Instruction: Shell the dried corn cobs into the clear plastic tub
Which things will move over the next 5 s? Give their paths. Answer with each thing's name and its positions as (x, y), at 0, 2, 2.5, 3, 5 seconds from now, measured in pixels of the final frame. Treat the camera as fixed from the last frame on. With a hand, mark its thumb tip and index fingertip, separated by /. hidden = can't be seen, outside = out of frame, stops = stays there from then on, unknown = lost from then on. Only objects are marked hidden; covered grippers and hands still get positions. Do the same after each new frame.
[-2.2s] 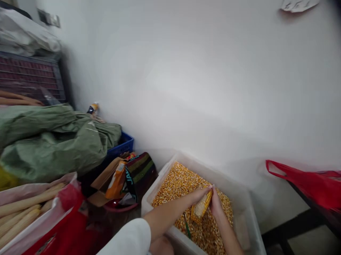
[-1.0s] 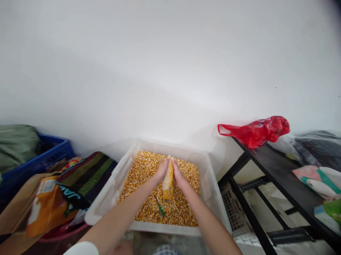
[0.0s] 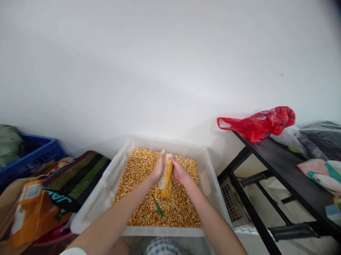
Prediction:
partly shelled corn cob: (166, 172) (161, 165) (163, 169) (165, 167) (171, 165)
left hand: (165, 153)/(173, 156) (158, 154)/(162, 157) (160, 153)/(164, 155) (164, 152)/(166, 153) unknown
right hand: (169, 160)/(167, 154) (179, 153)/(178, 151) (163, 161)/(159, 159) (169, 155)/(160, 157) (181, 152)/(179, 153)

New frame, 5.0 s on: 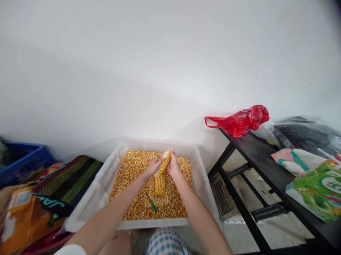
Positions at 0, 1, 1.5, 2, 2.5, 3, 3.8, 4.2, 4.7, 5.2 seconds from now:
right hand: (172, 150)/(170, 151) (168, 153)/(168, 150) (168, 152)/(167, 151) (169, 152)/(169, 149) (169, 154)/(170, 149) (169, 153)/(170, 149) (172, 150)/(168, 150) (173, 149)/(169, 151) (164, 155)/(162, 153) (164, 156)/(162, 155)

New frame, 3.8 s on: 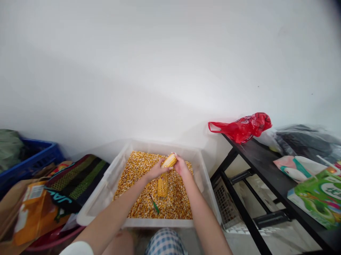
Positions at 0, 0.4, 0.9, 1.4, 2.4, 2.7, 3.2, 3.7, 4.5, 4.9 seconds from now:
partly shelled corn cob: (169, 161) (170, 162) (166, 163) (165, 163) (163, 165) (165, 163) (164, 164) (163, 160) stops
left hand: (171, 168)/(168, 161) (171, 168)/(169, 162) (169, 170)/(166, 164) (166, 170)/(164, 164) (165, 172)/(161, 168) (166, 170)/(162, 164) (165, 171)/(161, 165) (163, 167)/(160, 162) (159, 166)/(160, 163) (161, 166)/(160, 163)
right hand: (176, 153)/(172, 152) (177, 152)/(173, 154) (168, 157)/(167, 155) (168, 158)/(166, 157) (166, 163)/(165, 159) (173, 157)/(172, 154) (167, 160)/(166, 158) (163, 164)/(165, 164) (163, 168)/(164, 166) (163, 168)/(164, 166)

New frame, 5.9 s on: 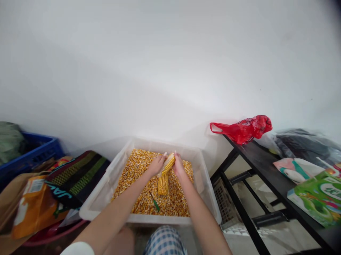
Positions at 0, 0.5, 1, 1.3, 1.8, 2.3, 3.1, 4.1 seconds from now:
partly shelled corn cob: (168, 164) (169, 166) (170, 169) (170, 171) (170, 171) (171, 171) (173, 165) (171, 166)
left hand: (166, 156)/(168, 161) (168, 165)/(167, 164) (168, 168)/(167, 167) (169, 169)/(167, 167) (168, 169)/(167, 166) (169, 169)/(169, 168) (171, 162)/(172, 161) (172, 163)/(172, 167)

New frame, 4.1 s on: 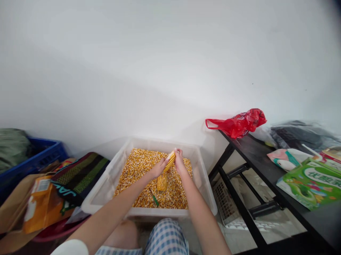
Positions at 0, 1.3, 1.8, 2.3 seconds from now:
partly shelled corn cob: (168, 162) (169, 157) (164, 156) (149, 173)
red plastic bag: (239, 124) (239, 124) (239, 124) (235, 115)
left hand: (168, 160)/(169, 163) (170, 163)/(169, 163) (167, 161)/(163, 161) (162, 159)/(157, 153)
right hand: (177, 150)/(176, 151) (169, 155)/(174, 145) (197, 134)/(197, 132) (231, 112)/(229, 112)

